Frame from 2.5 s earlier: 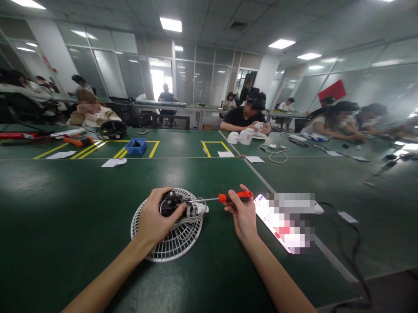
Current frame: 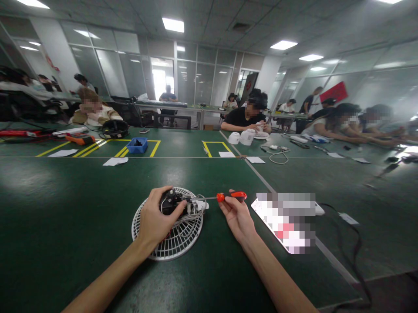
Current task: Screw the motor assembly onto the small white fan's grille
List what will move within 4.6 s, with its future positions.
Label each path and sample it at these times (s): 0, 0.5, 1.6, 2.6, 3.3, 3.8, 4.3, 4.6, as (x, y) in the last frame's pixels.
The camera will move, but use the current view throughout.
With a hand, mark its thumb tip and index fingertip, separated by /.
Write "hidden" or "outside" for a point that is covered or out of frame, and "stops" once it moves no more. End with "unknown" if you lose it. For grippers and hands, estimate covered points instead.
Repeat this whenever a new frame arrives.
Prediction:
right hand: (224, 196)/(233, 192) (222, 194)/(230, 193) (225, 191)/(233, 191) (225, 192)/(236, 190) (225, 193)/(233, 190) (226, 192)/(234, 188) (231, 190)/(234, 189) (228, 194)/(236, 189)

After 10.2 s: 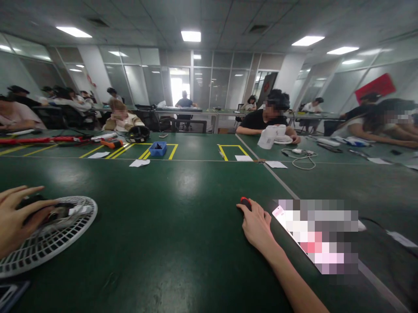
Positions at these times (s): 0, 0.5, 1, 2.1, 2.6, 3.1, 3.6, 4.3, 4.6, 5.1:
white fan grille with motor assembly: hidden hidden (39, 233) (42, 232) (97, 215) (127, 205) (196, 201) stops
red and black screwdriver: (247, 204) (246, 204) (246, 205) (251, 218) stops
right hand: (248, 218)/(237, 206) (246, 217)/(236, 206) (241, 215)/(235, 206) (224, 218)/(221, 200) (209, 236)/(209, 213) (213, 226)/(209, 209) (239, 205)/(231, 201) (220, 224)/(212, 206) (217, 226)/(208, 206) (228, 218)/(223, 199)

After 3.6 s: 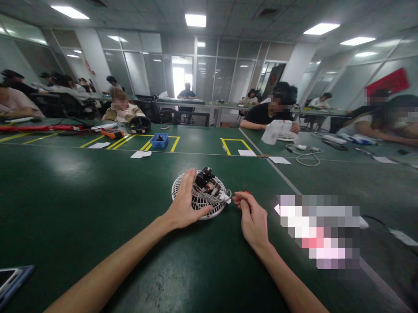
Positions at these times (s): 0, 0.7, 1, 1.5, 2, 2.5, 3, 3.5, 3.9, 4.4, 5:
red and black screwdriver: (247, 193) (247, 193) (247, 193) (247, 193) (251, 208) (243, 210) (248, 201) (250, 199) (243, 202) (247, 201) (248, 200)
left hand: (210, 207)/(194, 169) (211, 219)/(219, 210) (210, 216)/(218, 213) (207, 215)/(211, 215) (201, 212)/(207, 214) stops
right hand: (243, 199)/(234, 194) (223, 217)/(215, 200) (220, 219)/(211, 199) (232, 211)/(227, 192) (247, 207)/(249, 193) (239, 203)/(243, 188) (245, 193)/(255, 196) (249, 192)/(259, 195) (244, 194)/(252, 194) (247, 194)/(256, 194) (249, 195)/(260, 188)

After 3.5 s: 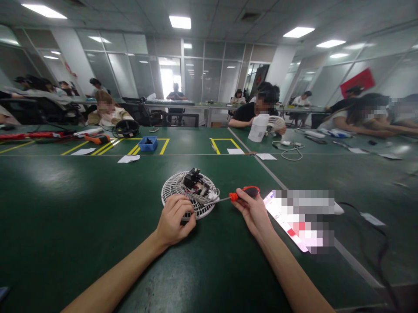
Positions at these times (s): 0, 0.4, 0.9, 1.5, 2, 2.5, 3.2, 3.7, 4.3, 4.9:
white fan grille with motor assembly: (189, 194) (190, 194) (190, 195) (189, 195) (189, 195) (189, 195) (190, 195) (188, 201) (186, 206) (186, 207)
left hand: (193, 212)/(194, 213) (192, 213)/(194, 213) (193, 213)/(195, 213) (193, 213)/(194, 213) (190, 207)/(192, 205) (190, 206)/(194, 204) (202, 201)/(197, 178) (195, 189)/(188, 177) (196, 193)/(183, 182) (197, 193)/(183, 182)
right hand: (235, 188)/(245, 190) (230, 191)/(238, 191) (232, 190)/(242, 190) (234, 191)/(245, 184) (235, 192)/(244, 183) (235, 187)/(237, 193) (244, 185)/(248, 190) stops

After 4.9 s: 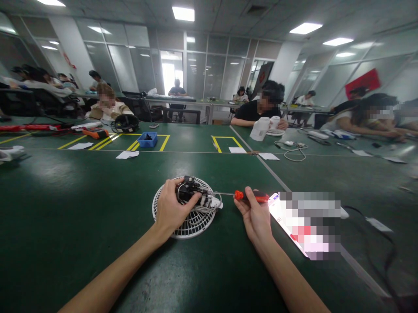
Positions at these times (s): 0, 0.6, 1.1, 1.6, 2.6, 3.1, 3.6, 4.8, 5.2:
right hand: (245, 185)/(254, 190) (249, 190)/(257, 193) (253, 193)/(256, 192) (253, 193)/(255, 192) (258, 191)/(255, 189) (254, 190)/(254, 192) (253, 188)/(254, 194) (249, 193)/(255, 195) (250, 194)/(256, 191)

